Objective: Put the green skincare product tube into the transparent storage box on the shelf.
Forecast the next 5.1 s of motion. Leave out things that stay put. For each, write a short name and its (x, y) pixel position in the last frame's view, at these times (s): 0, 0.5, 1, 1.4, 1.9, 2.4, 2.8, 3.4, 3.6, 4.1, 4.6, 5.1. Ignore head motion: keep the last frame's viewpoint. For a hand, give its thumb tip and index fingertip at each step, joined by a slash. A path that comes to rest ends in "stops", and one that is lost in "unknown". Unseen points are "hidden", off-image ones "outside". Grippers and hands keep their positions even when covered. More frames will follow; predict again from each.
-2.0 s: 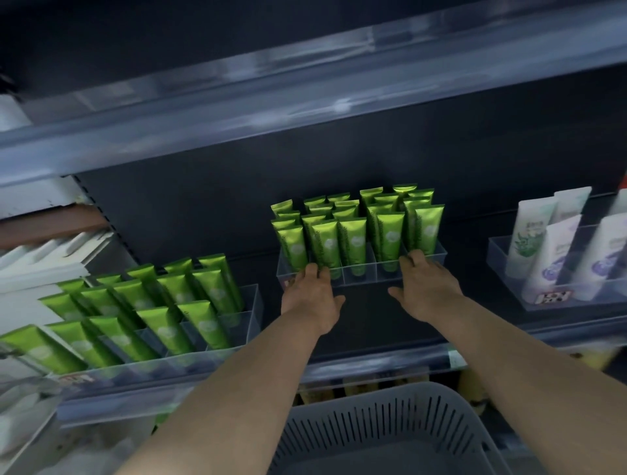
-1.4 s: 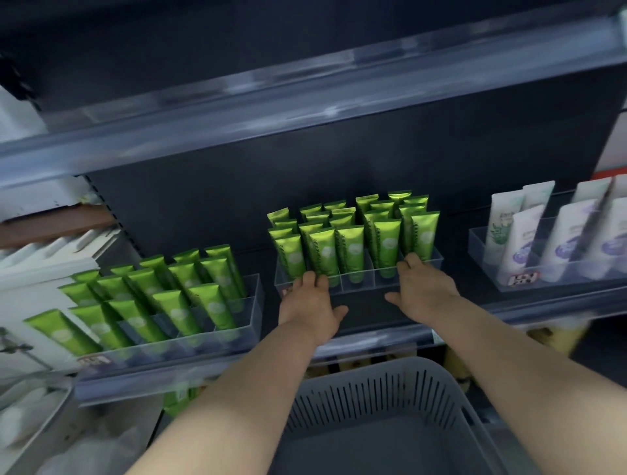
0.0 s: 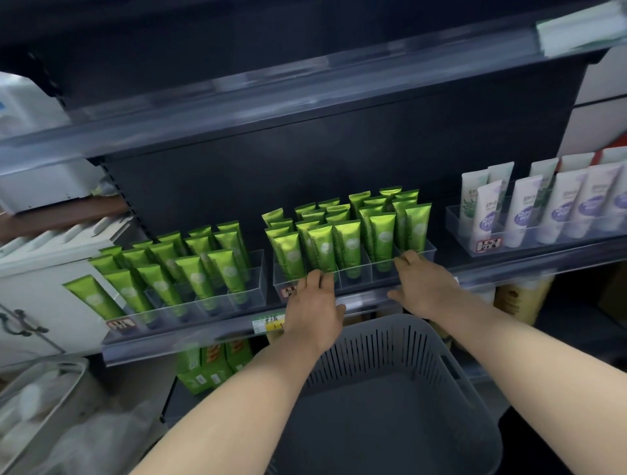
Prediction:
green skincare tube: (290, 255) (290, 255) (290, 256) (290, 258) (275, 266) stops
green skincare tube: (323, 250) (323, 250) (323, 252) (324, 253) (325, 257) (325, 257) (325, 257) (325, 257) (325, 257) (324, 253) (311, 255) (310, 253)
left hand: (344, 300)/(331, 270) (380, 284)/(379, 278) (311, 248)/(313, 238) (283, 233)/(284, 233) (275, 218)/(271, 227) (265, 231)/(265, 229) (276, 221)/(279, 218) (267, 211)/(268, 205) (264, 214)/(271, 211) (276, 206)/(276, 199) (299, 212)/(298, 209) (303, 220)/(300, 219)
right hand: (384, 286)/(394, 260) (389, 258)/(394, 265) (357, 245)/(356, 253) (325, 220)/(318, 222) (303, 213)/(296, 213) (292, 206)/(285, 201) (300, 205)/(292, 200) (305, 210)/(296, 208) (307, 215)/(301, 211) (315, 229)/(314, 222) (301, 229)/(298, 226) (328, 228)/(323, 210)

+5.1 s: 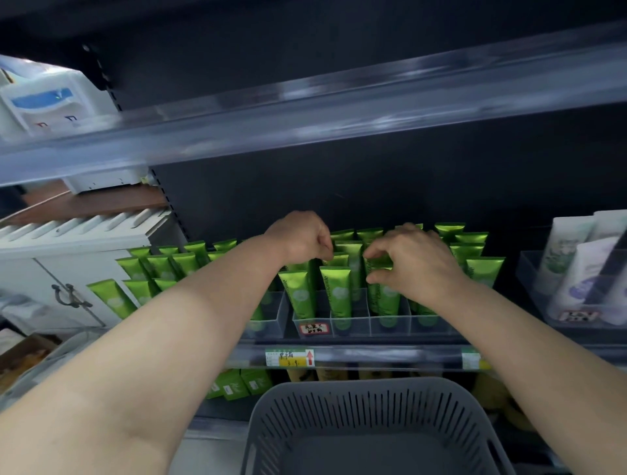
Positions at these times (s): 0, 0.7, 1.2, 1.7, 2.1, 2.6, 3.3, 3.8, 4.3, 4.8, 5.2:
green skincare tube: (387, 296) (392, 289) (384, 290) (399, 301) stops
green skincare tube: hidden hidden hidden (447, 293) (457, 291) (457, 289) (441, 293) (435, 298) stops
green skincare tube: (483, 273) (483, 273) (483, 273) hidden hidden hidden hidden hidden (483, 293) (485, 289) (474, 289)
left hand: (335, 253)/(333, 251) (329, 238)/(333, 239) (338, 230)/(339, 232) (374, 254)/(378, 249) (376, 237)/(379, 232) (363, 239)/(367, 237) (372, 257)/(371, 247) (415, 250)/(414, 241) (421, 248)/(419, 244) (416, 234)/(420, 231) (412, 236)/(412, 234)
right hand: (363, 272)/(360, 248) (386, 267)/(381, 258) (380, 262)/(370, 260) (409, 265)/(401, 243) (421, 271)/(412, 249) (431, 256)/(422, 261) (421, 260)/(409, 261) (433, 263)/(428, 246) (458, 268)/(450, 247) (491, 257)/(470, 253) (480, 262)/(458, 256)

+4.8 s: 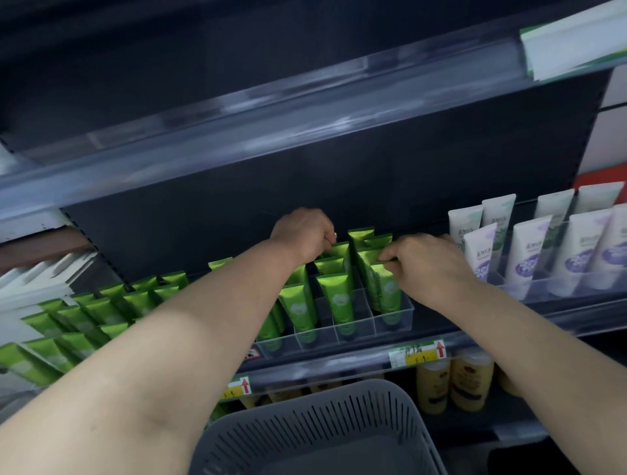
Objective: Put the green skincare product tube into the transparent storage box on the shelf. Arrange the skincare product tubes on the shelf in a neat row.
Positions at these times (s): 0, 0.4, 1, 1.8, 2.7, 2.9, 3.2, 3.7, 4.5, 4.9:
left hand: (328, 244)/(333, 241) (325, 247)/(326, 245) (368, 236)/(374, 234) (330, 225)/(334, 219) (322, 233)/(327, 226) (318, 230)/(323, 221) (311, 235)/(315, 223) (274, 335)/(285, 320) (267, 376)/(278, 331) (270, 402)/(285, 361)
right hand: (391, 259)/(375, 257) (382, 264)/(364, 262) (395, 253)/(386, 259) (393, 254)/(363, 246) (380, 249)/(358, 246) (374, 252)/(352, 246) (360, 272)/(333, 265) (366, 349)/(345, 332) (386, 359)/(377, 354) (381, 380)/(364, 358)

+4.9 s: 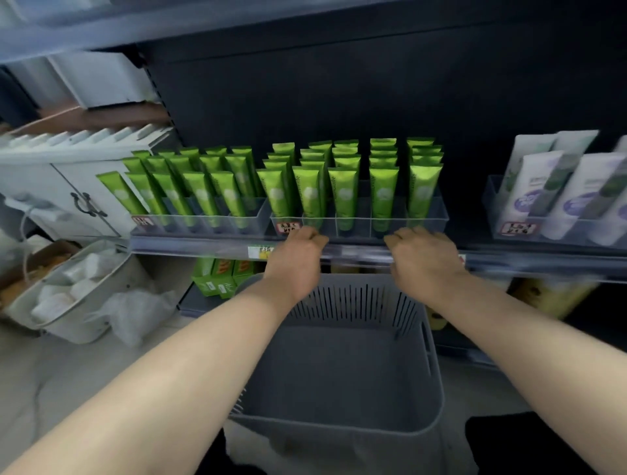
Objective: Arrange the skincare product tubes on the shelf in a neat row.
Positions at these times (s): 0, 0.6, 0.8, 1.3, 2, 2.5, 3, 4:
left hand: (306, 258)/(324, 234) (519, 342)/(518, 297) (613, 341)/(603, 297) (601, 178)/(593, 145) (541, 157)/(535, 166) (566, 150)/(568, 132) outside (619, 136)/(617, 133)
right hand: (402, 261)/(392, 244) (613, 360)/(577, 304) outside outside (606, 154)/(584, 158) outside outside outside

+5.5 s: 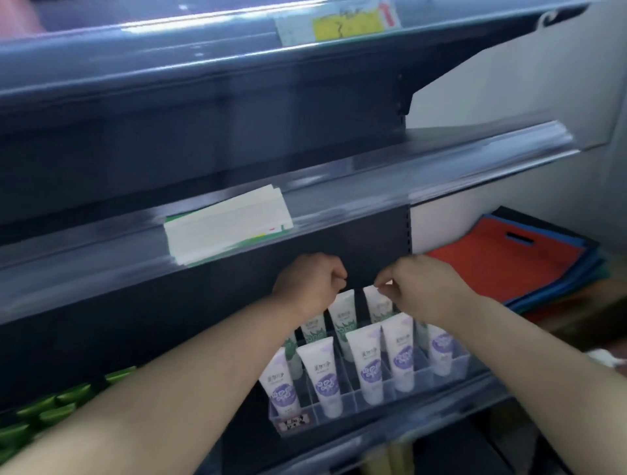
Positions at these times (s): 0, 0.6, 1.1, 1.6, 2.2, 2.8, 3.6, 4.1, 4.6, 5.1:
clear storage box of white tubes: (364, 384) (364, 384) (364, 384) (364, 384) (364, 384) (364, 384) (377, 379) (373, 378) (372, 386) (371, 396)
white tube with purple label: (323, 377) (323, 377) (323, 377) (323, 377) (326, 390) (327, 401) stops
white tube with purple label: (441, 348) (458, 334) (452, 335) (446, 332) (440, 330) stops
left hand: (343, 279)/(346, 276) (427, 280)/(423, 279) (412, 269)/(408, 258) (360, 317)/(350, 299) (330, 360)/(332, 337) (254, 472)/(249, 454) (272, 446)/(275, 414) (270, 451)/(275, 412) (268, 471)/(272, 431) (343, 334)/(354, 312)
right hand: (380, 284)/(371, 282) (444, 301)/(429, 297) (439, 298)/(424, 286) (393, 320)/(379, 300) (392, 368)/(370, 345) (340, 448)/(338, 426) (367, 437)/(352, 409) (376, 431)/(362, 388) (373, 444)/(357, 395) (420, 405)/(399, 365)

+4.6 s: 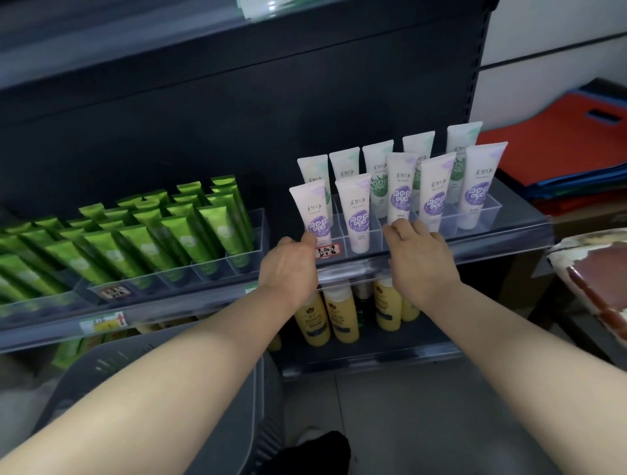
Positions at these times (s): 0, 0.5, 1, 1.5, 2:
white tube with purple label: (401, 190) (408, 194) (404, 197) (405, 198) (400, 204)
left hand: (306, 265)/(311, 240) (386, 160)/(400, 144) (390, 153)/(397, 143) (394, 150)/(398, 144) (379, 157)/(382, 160)
right hand: (394, 258)/(387, 223) (445, 228)/(433, 197) (461, 221)/(446, 198) (457, 224)/(444, 200) (441, 224)/(426, 201)

